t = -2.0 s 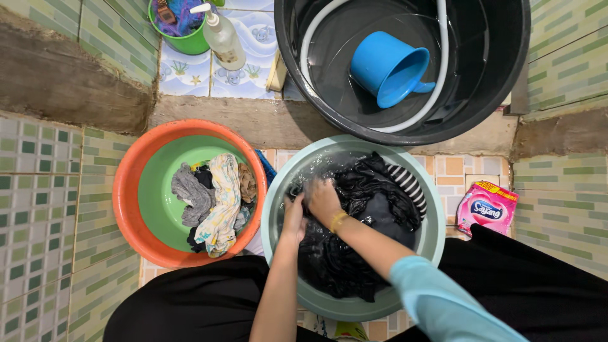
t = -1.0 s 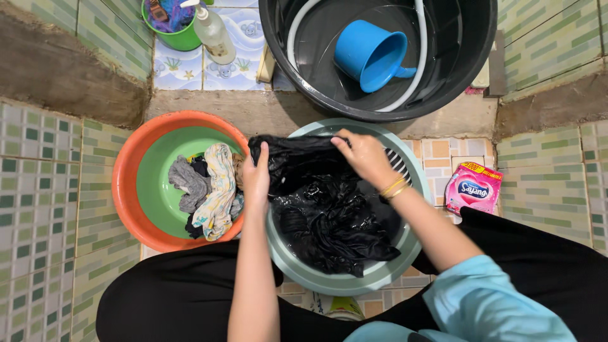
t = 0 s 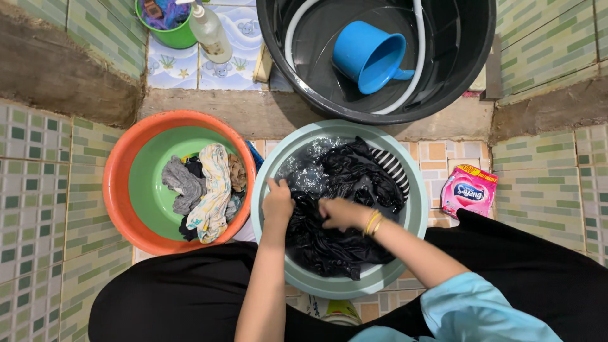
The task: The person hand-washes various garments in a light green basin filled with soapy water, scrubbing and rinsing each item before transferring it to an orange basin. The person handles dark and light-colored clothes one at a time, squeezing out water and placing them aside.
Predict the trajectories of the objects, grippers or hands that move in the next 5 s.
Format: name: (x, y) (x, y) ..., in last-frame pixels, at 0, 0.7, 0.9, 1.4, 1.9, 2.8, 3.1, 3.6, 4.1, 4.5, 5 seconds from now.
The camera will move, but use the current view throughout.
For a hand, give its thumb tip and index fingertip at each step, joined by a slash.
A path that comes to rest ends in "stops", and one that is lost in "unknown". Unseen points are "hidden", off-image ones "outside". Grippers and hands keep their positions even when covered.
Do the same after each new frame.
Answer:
small black garment: (304, 209) (306, 193) (310, 192) (313, 177) (293, 188) (295, 193) (289, 184) (307, 176) (320, 189) (337, 194) (320, 195)
left hand: (291, 200)/(281, 183) (305, 183)/(306, 188) (313, 188)/(314, 191) (281, 172)/(285, 175) (294, 191)/(285, 180) (290, 185)/(286, 183) (278, 177)/(290, 172) (296, 171)/(292, 160) (317, 194)/(315, 156) (325, 211)/(325, 193) (295, 193)/(289, 186)
right hand: (326, 225)/(327, 214) (322, 206)/(321, 200) (320, 205)/(323, 195) (340, 167)/(334, 162) (298, 182)/(294, 168) (298, 188)/(297, 179) (283, 194)/(290, 186) (307, 187)/(307, 164) (317, 198)/(321, 189) (345, 184)/(349, 186) (342, 208)/(343, 180)

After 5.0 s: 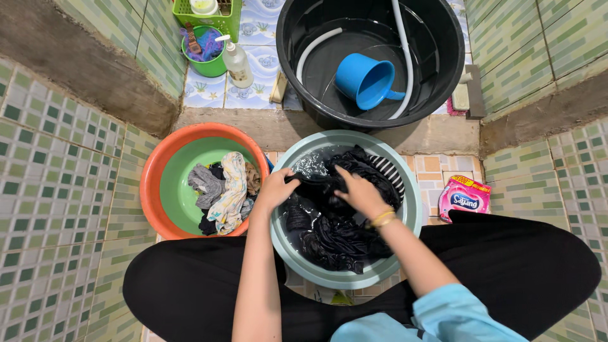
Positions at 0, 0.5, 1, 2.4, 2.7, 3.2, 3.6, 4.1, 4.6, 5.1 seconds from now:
small black garment: (316, 187) (308, 180) (303, 161) (302, 171) (306, 149) (299, 192) (296, 185) (309, 163) (332, 174) (332, 160)
left hand: (295, 184)/(289, 180) (295, 165)/(295, 163) (282, 144)/(290, 147) (286, 162)/(288, 160) (283, 140)/(291, 144) (291, 199)/(290, 185) (287, 181)/(287, 177) (318, 185)/(308, 158) (317, 177)/(317, 162) (356, 159)/(323, 133)
right hand: (336, 199)/(337, 174) (315, 190)/(318, 175) (317, 163)/(318, 157) (306, 154)/(309, 152) (314, 135)/(314, 136) (307, 189)/(303, 179) (301, 181)/(301, 171) (300, 157)/(299, 147) (349, 176)/(354, 157) (321, 184)/(325, 184)

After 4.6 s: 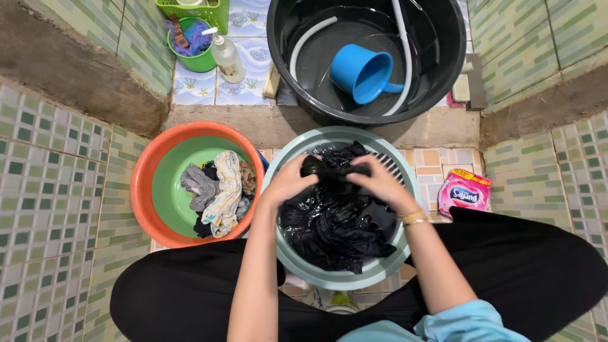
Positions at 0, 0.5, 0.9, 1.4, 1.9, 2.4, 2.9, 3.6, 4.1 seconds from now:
small black garment: (330, 175) (329, 161) (328, 179) (331, 178) (356, 161) (331, 159) (196, 180) (163, 174) (163, 174)
crumpled black garment: (340, 239) (340, 239) (340, 239) (340, 239) (340, 239) (340, 239) (340, 239) (329, 234) (320, 233)
left hand: (314, 178)/(314, 163) (352, 161)/(317, 136) (343, 159)/(349, 156) (343, 168)/(339, 161) (359, 208)/(349, 176) (342, 198)/(319, 165) (233, 188)/(201, 180) (294, 209)/(294, 201) (289, 207)/(296, 196)
right hand: (347, 177)/(351, 156) (319, 184)/(323, 184) (317, 199)/(326, 187) (317, 191)/(323, 186) (332, 168)/(338, 171) (320, 164)/(330, 151) (270, 182)/(265, 184) (336, 187)/(335, 189) (332, 228)/(333, 218)

